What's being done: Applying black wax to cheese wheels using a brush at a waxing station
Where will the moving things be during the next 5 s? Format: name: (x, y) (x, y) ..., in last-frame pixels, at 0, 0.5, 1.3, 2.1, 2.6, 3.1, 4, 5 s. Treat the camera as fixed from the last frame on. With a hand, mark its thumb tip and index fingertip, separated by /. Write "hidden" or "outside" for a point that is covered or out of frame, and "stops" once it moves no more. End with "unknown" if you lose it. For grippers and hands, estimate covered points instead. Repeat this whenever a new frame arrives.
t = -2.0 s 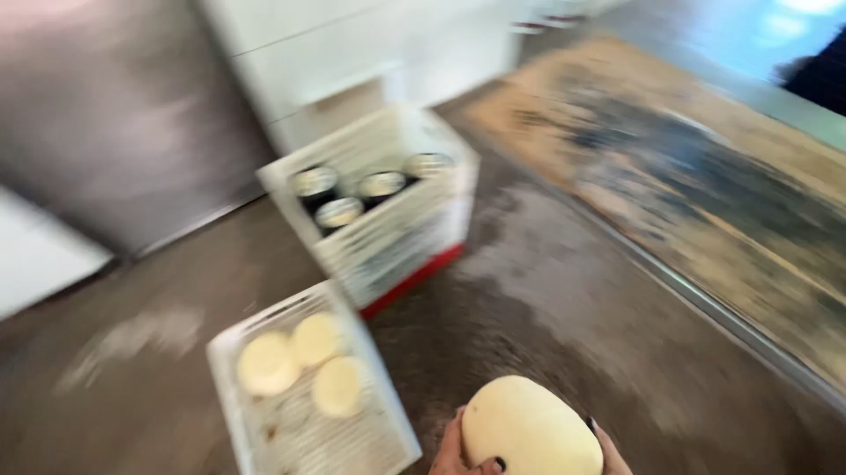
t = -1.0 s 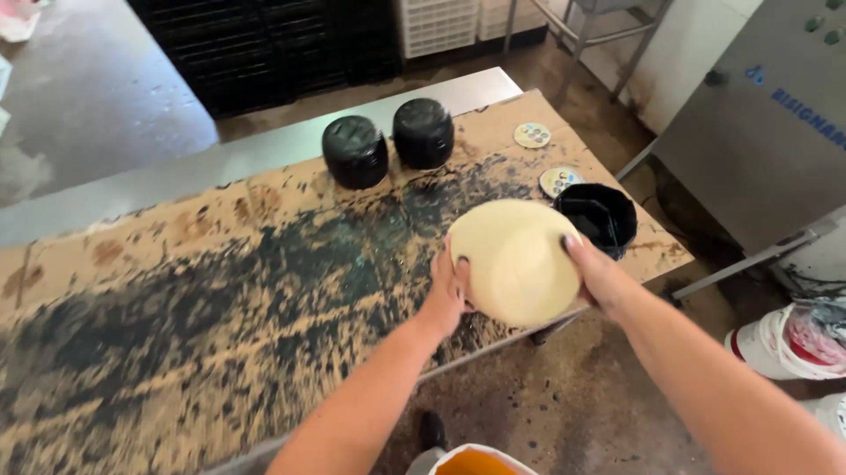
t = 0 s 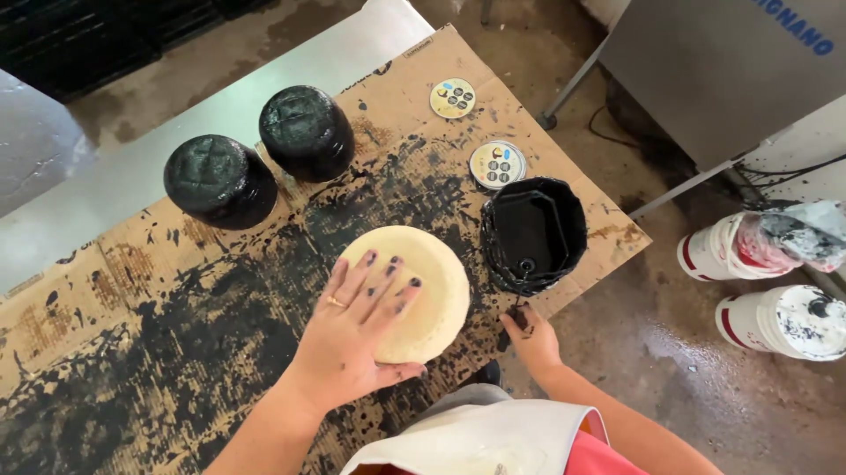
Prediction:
pale yellow cheese wheel: (403, 293) (410, 288) (421, 294) (426, 293) (432, 287) stops
small black wax roller: (524, 282) (559, 244) (526, 234) (527, 237) (535, 270) (497, 276) (488, 292) (472, 264)
left hand: (424, 371)/(413, 289) (448, 339)/(420, 274) (456, 339)/(427, 275) (467, 321)/(428, 268) (465, 327)/(423, 269) stops
right hand: (501, 319)/(519, 311) (575, 264)/(577, 264) (543, 249)/(544, 246) (547, 247)/(544, 244) (576, 281)/(557, 271) (539, 288)/(521, 281) (520, 302)/(504, 297) (511, 279)/(501, 274)

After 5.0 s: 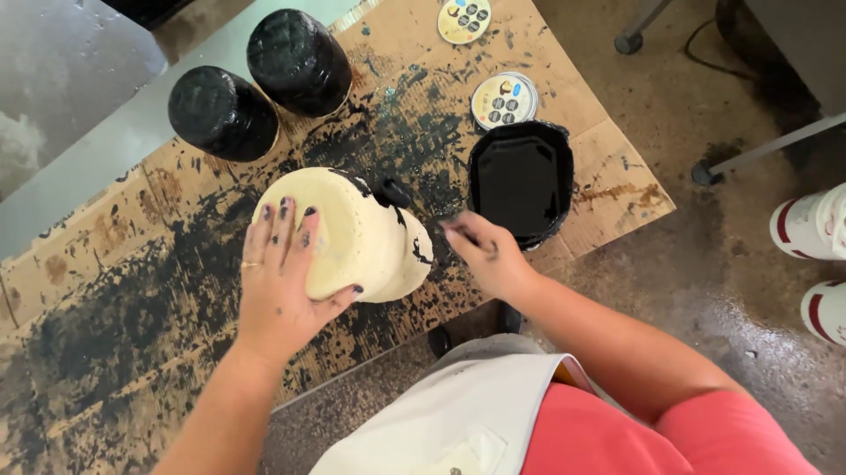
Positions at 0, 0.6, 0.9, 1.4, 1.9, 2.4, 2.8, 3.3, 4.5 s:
pale yellow cheese wheel: (330, 235) (318, 239) (317, 241) (315, 237) (326, 236) (326, 231) (318, 237) (308, 235) (315, 243)
small black wax roller: (423, 215) (405, 224) (390, 217) (423, 239) (440, 244) (438, 242) (433, 242) (411, 217) (428, 265)
left hand: (353, 285)/(314, 213) (364, 273)/(302, 213) (366, 273)/(294, 215) (362, 278)/(295, 215) (330, 288)/(312, 213) (346, 284)/(320, 205) (357, 268)/(306, 204) (363, 261)/(290, 202) (328, 296)/(322, 202)
right hand: (455, 236)/(449, 230) (431, 238)/(419, 233) (420, 248)/(408, 243) (455, 260)/(446, 251) (450, 241)/(449, 261) (448, 243)/(447, 279) (450, 247)/(466, 287) (435, 226)/(447, 256) (444, 275)/(448, 312)

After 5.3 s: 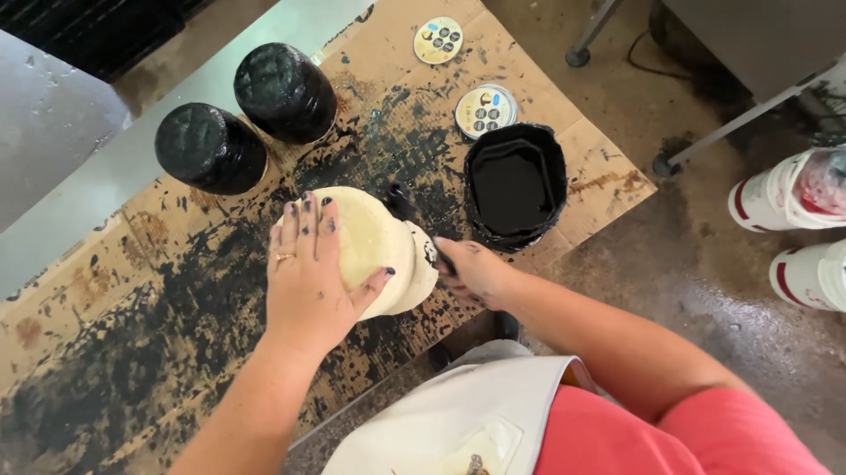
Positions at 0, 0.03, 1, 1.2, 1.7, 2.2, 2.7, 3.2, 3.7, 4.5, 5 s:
pale yellow cheese wheel: (348, 252) (348, 251) (328, 262) (326, 265) (338, 258) (344, 263) (337, 264) (332, 264) (332, 262) (335, 263) (338, 266)
small black wax roller: (422, 230) (428, 234) (429, 252) (428, 255) (426, 244) (411, 231) (410, 225) (405, 230) (414, 244) (400, 231) (437, 257)
left hand: (386, 272)/(330, 207) (387, 271)/(330, 208) (391, 297)/(310, 218) (378, 325)/(327, 233) (360, 307)/(353, 223) (378, 287)/(345, 213) (386, 265)/(327, 210) (392, 298)/(322, 217) (384, 303)/(326, 219) (390, 290)/(324, 219) (373, 319)/(344, 237)
right hand: (432, 241)/(443, 276) (437, 248)/(449, 283) (434, 264)/(451, 278) (458, 267)/(472, 306) (442, 266)/(451, 309) (428, 241)/(437, 272) (430, 239)/(443, 272) (422, 246)/(442, 281) (433, 255)/(453, 291) (424, 247)/(443, 283) (453, 265)/(466, 307)

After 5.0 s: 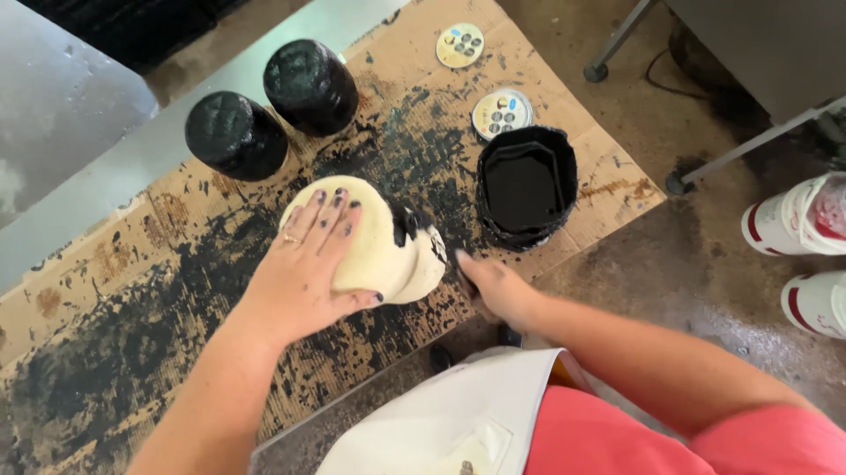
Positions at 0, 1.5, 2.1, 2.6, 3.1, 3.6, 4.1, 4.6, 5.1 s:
pale yellow cheese wheel: (348, 240) (356, 232) (363, 226) (351, 229) (340, 232) stops
small black wax roller: (443, 244) (425, 218) (434, 214) (528, 198) (530, 182) (545, 184) (559, 183) (541, 181) (538, 172)
left hand: (377, 294)/(356, 213) (395, 262)/(353, 195) (398, 257)/(353, 195) (400, 248)/(343, 195) (396, 247)/(338, 196) (397, 248)/(337, 194) (397, 249)/(334, 195) stops
right hand: (458, 253)/(468, 294) (446, 228)/(467, 259) (445, 223)/(471, 253) (550, 204)/(549, 198) (555, 189)/(564, 187) (576, 190)/(572, 198) (591, 196)/(575, 196) (573, 180)/(572, 175) (572, 176)/(570, 181)

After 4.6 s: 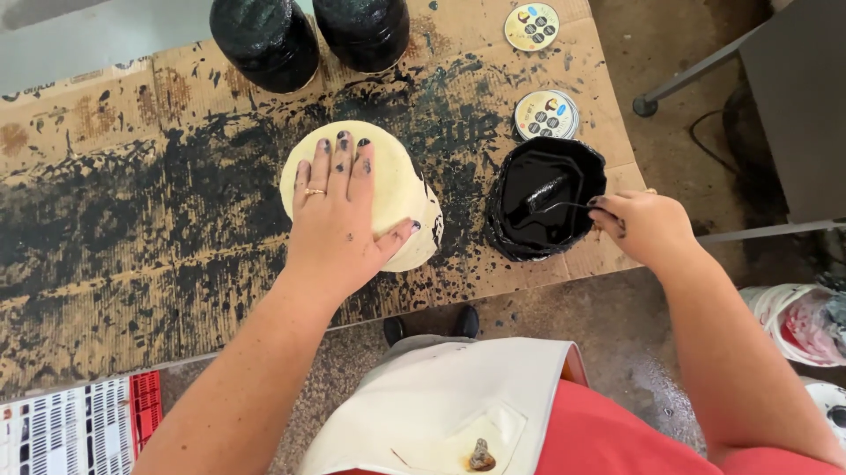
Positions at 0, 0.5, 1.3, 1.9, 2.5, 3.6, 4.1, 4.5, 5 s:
pale yellow cheese wheel: (353, 190) (353, 189) (362, 193) (364, 197) (366, 196) (381, 187) (369, 191) (361, 193) (354, 200)
small black wax roller: (566, 203) (569, 195) (530, 215) (463, 191) (441, 159) (464, 225) (459, 245) (412, 291) (443, 279)
left hand: (408, 222)/(362, 146) (410, 224)/(359, 143) (368, 248)/(372, 167) (398, 234)/(366, 168) (371, 236)/(356, 178) (377, 231)/(366, 170) (373, 233)/(362, 170) (369, 236)/(358, 173) (367, 236)/(358, 172)
right hand: (597, 215)/(598, 209) (600, 212)/(596, 215) (558, 230)/(553, 229) (499, 218)/(492, 201) (473, 186)/(468, 175) (486, 248)/(478, 239) (483, 266)/(476, 260) (434, 313)/(430, 311) (467, 302)/(467, 299)

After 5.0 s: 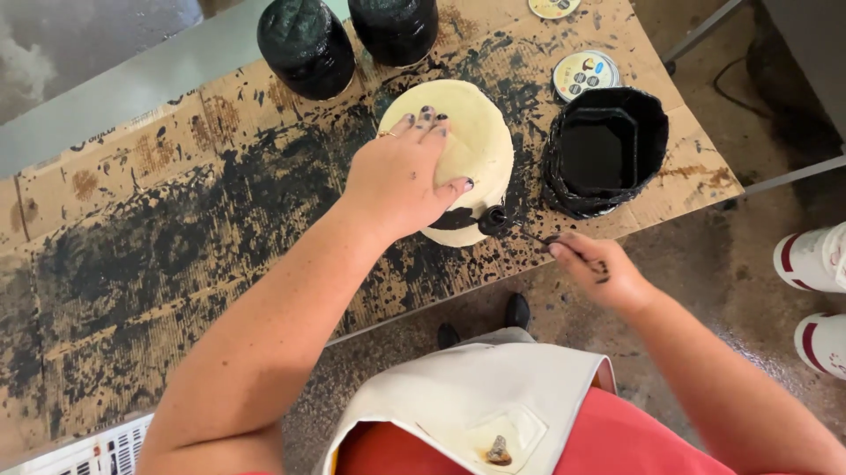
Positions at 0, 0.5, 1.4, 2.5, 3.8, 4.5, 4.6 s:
small black wax roller: (524, 234) (492, 231) (501, 199) (485, 165) (493, 174) (553, 112) (543, 109)
left hand: (464, 184)/(444, 128) (458, 160)/(441, 130) (424, 100)/(424, 140) (416, 97)/(426, 123) (413, 108)/(417, 138) (418, 117)/(423, 131) (422, 115)/(426, 133)
right hand: (553, 251)/(550, 249) (531, 252)/(524, 257) (537, 233)/(531, 228) (547, 164)/(529, 178) (552, 169)/(537, 170) (588, 125)/(580, 117) (582, 123)/(576, 115)

